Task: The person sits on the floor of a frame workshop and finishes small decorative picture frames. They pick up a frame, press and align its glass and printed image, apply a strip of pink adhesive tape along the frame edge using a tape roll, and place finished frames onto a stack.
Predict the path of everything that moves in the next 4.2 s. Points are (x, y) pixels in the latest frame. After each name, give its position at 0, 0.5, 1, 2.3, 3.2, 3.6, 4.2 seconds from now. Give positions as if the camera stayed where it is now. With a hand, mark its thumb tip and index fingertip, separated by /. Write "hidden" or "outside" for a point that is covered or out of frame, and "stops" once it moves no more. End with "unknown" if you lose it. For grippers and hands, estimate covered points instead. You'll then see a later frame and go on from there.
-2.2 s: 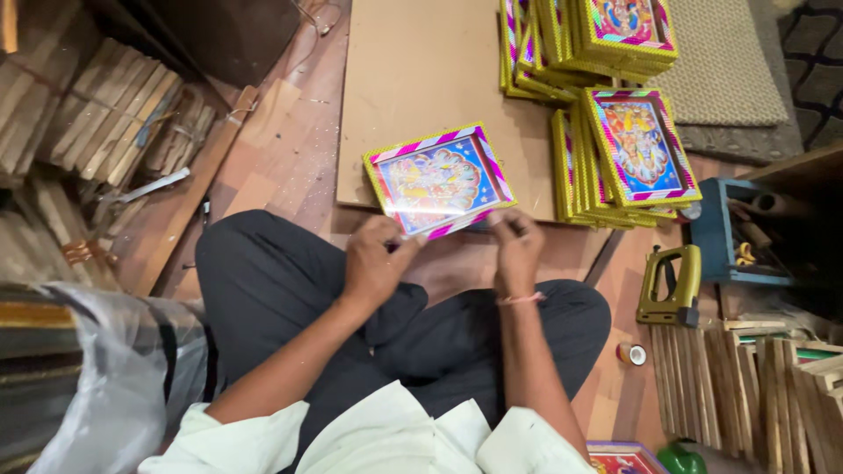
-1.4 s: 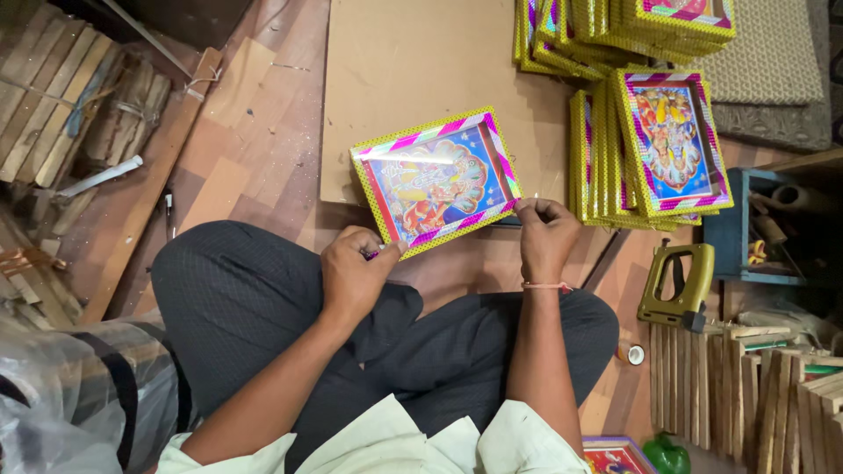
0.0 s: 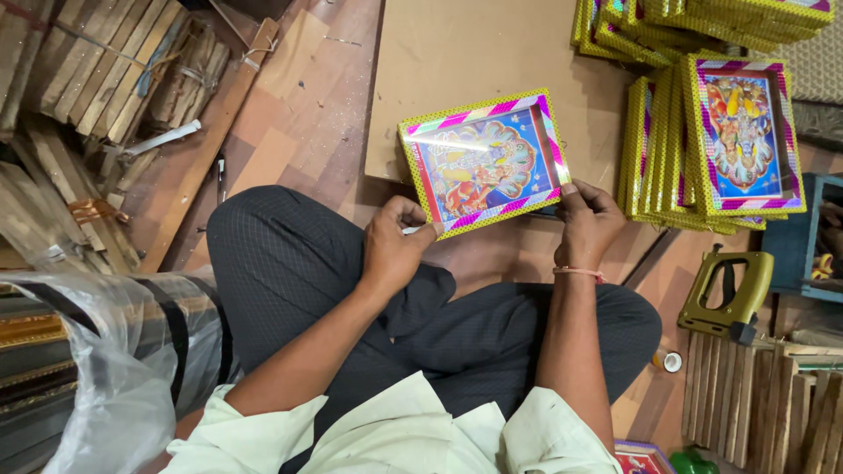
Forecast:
small metal blade: hidden hidden hidden (468, 249) (457, 250) (469, 236) (576, 211)
left hand: (439, 225)/(422, 219) (436, 226)/(421, 220) (436, 227)/(423, 227) (430, 226)/(420, 219) (430, 226)/(425, 216) (419, 215)/(417, 205) (433, 222)/(425, 225)
right hand: (569, 184)/(571, 183) (569, 185)/(571, 184) (449, 228)/(504, 210) (469, 260)/(481, 226) (442, 254)/(450, 221) (467, 250)/(480, 225) (583, 206)/(621, 207)

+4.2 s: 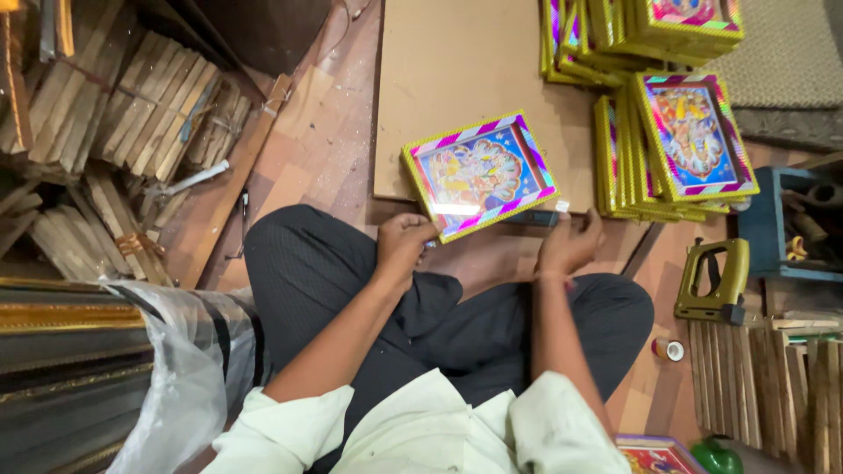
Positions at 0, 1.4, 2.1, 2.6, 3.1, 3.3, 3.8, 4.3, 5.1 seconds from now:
yellow picture frame with pink striped border: (479, 175) (467, 171) stops
small roll of pink tape: (428, 245) (460, 256) (437, 247) (431, 246) (431, 243) (431, 243) (428, 246) (427, 245) hidden
left hand: (438, 226)/(432, 230) (478, 270)/(466, 204) (461, 247)/(443, 250) (452, 241)/(433, 247) (453, 239)/(436, 238) (453, 241)/(436, 238) (451, 240)/(438, 238) (450, 240)/(438, 240) (452, 237)/(434, 225)
right hand: (566, 201)/(598, 198) (485, 251)/(476, 243) (513, 234)/(514, 232) (530, 218)/(532, 219) (528, 217)/(532, 218) (527, 217)/(537, 215) (530, 210)/(531, 208) (530, 211)/(530, 209) (460, 239)/(488, 224)

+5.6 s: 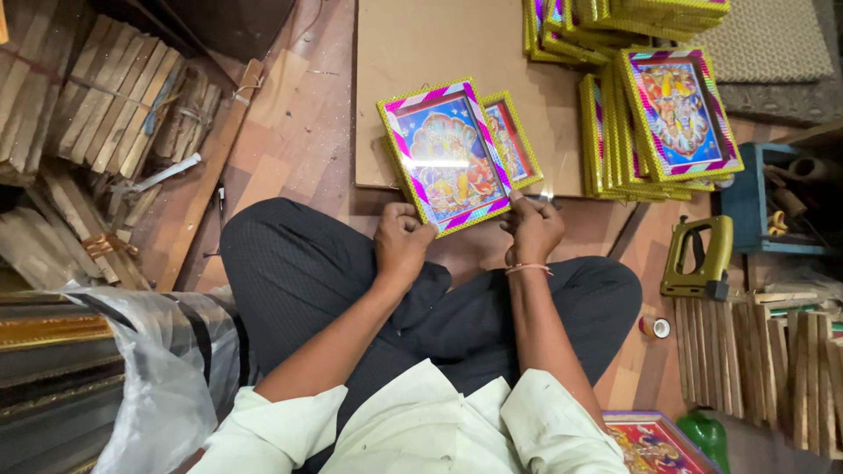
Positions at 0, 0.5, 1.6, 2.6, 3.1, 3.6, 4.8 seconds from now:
yellow picture frame with pink striped border: (447, 158) (449, 157) (449, 156) (450, 156) (450, 157) (453, 158) (622, 172)
small metal blade: (547, 194) hidden (447, 242) (447, 244) (559, 197) hidden hidden
left hand: (433, 225)/(415, 211) (430, 223)/(412, 205) (420, 226)/(414, 209) (410, 213)/(410, 200) (437, 220)/(423, 223) (429, 214)/(422, 224) (403, 203)/(419, 212)
right hand: (517, 192)/(521, 199) (544, 190)/(544, 190) (441, 246)/(447, 224) (446, 249)/(453, 230) (555, 181)/(567, 170) (546, 191)/(544, 194) (714, 212)/(706, 190)

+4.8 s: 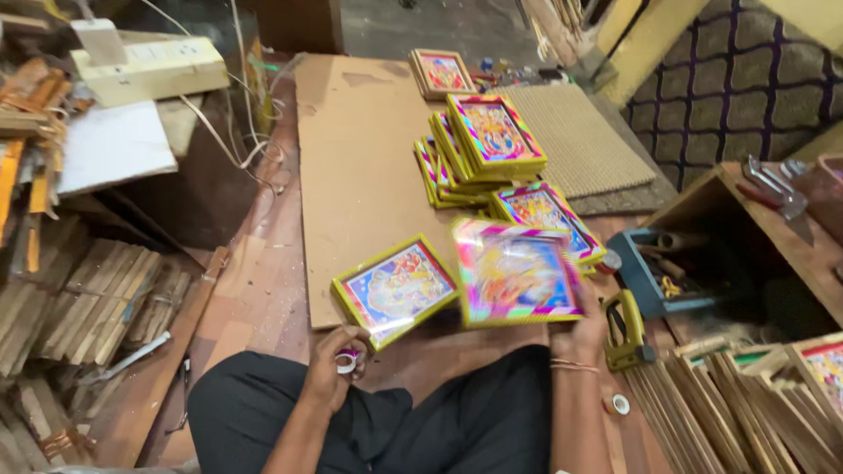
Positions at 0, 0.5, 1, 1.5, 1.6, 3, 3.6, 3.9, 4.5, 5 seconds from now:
yellow picture frame with pink striped border: (519, 273) (564, 216) (558, 222) stops
small roll of pink tape: (346, 361) (347, 360) (355, 354) (373, 363) (373, 363) (387, 358) (368, 335) (366, 331) (381, 333) (394, 330)
left hand: (348, 331)/(363, 336) (346, 331)/(359, 336) (353, 332)/(359, 330) (378, 333)/(376, 342) (377, 331)/(377, 341) (410, 361)/(381, 326) (387, 328)/(373, 339) (385, 324)/(373, 335) (366, 316)/(379, 335) (400, 337)/(396, 343)
right hand: (584, 286)/(574, 272) (586, 239)/(590, 231) (502, 294)/(507, 285) (441, 308)/(450, 270) (439, 301)/(449, 267) (404, 347)/(402, 344) (439, 282)/(441, 284) (436, 280)/(436, 282) (449, 289)/(447, 291) (456, 281)/(457, 282)

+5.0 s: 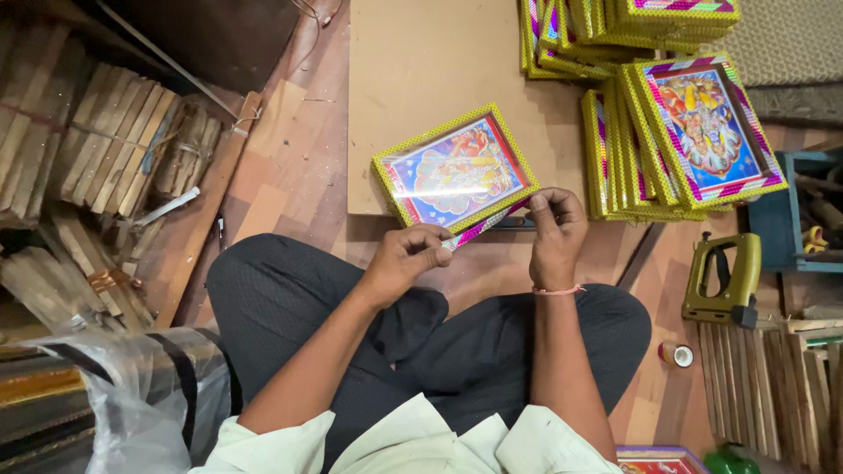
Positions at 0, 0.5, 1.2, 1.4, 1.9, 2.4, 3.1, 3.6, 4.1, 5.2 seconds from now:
small roll of pink tape: (441, 246) (449, 244) (458, 256) (465, 273) (502, 341) (511, 367) (507, 368) (503, 378) (503, 376) (501, 405)
left hand: (447, 257)/(441, 260) (464, 258)/(452, 245) (471, 270)/(460, 257) (475, 285)/(468, 273) (507, 346)/(503, 338) (513, 364)/(511, 342) (509, 364)/(508, 352) (509, 378)/(501, 362) (501, 372)/(502, 362) (499, 398)/(502, 390)
right hand: (536, 196)/(536, 197) (553, 195)/(557, 198) (567, 210)/(570, 215) (589, 236)/(590, 240) (516, 342)/(622, 294) (536, 350)/(633, 299) (543, 368)/(621, 313) (536, 368)/(616, 315) (520, 366)/(615, 310) (625, 322)/(627, 324)

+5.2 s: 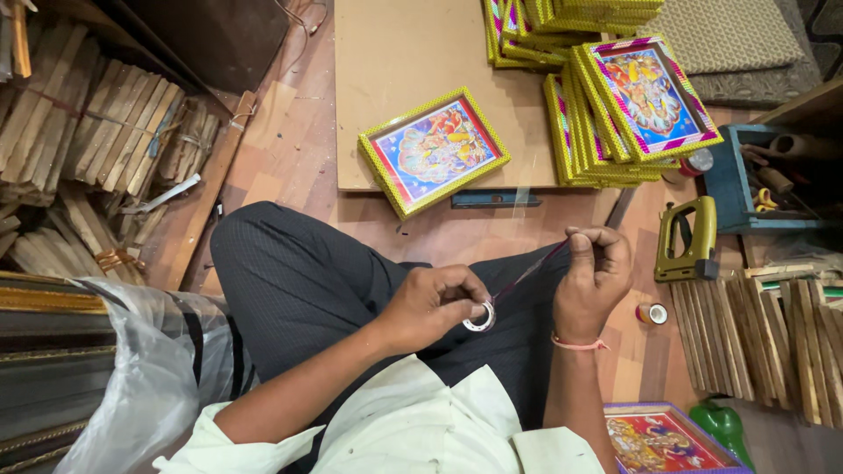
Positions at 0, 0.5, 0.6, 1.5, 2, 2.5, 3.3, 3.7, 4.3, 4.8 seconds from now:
left hand: (477, 309)/(480, 302) (465, 305)/(476, 295) (464, 303)/(478, 293) (463, 305)/(474, 297) (467, 303)/(477, 293) (453, 316)/(488, 307) (471, 309)/(467, 287) (475, 304)/(473, 286) (476, 299)/(474, 289) (472, 296)/(474, 293)
right hand: (580, 233)/(582, 235) (576, 231)/(576, 235) (574, 232)/(575, 236) (569, 223)/(572, 227) (564, 222)/(569, 227) (560, 226)/(565, 231) (571, 244)/(579, 239) (495, 300)/(551, 245) (499, 295)/(539, 257) (496, 294)/(537, 273)

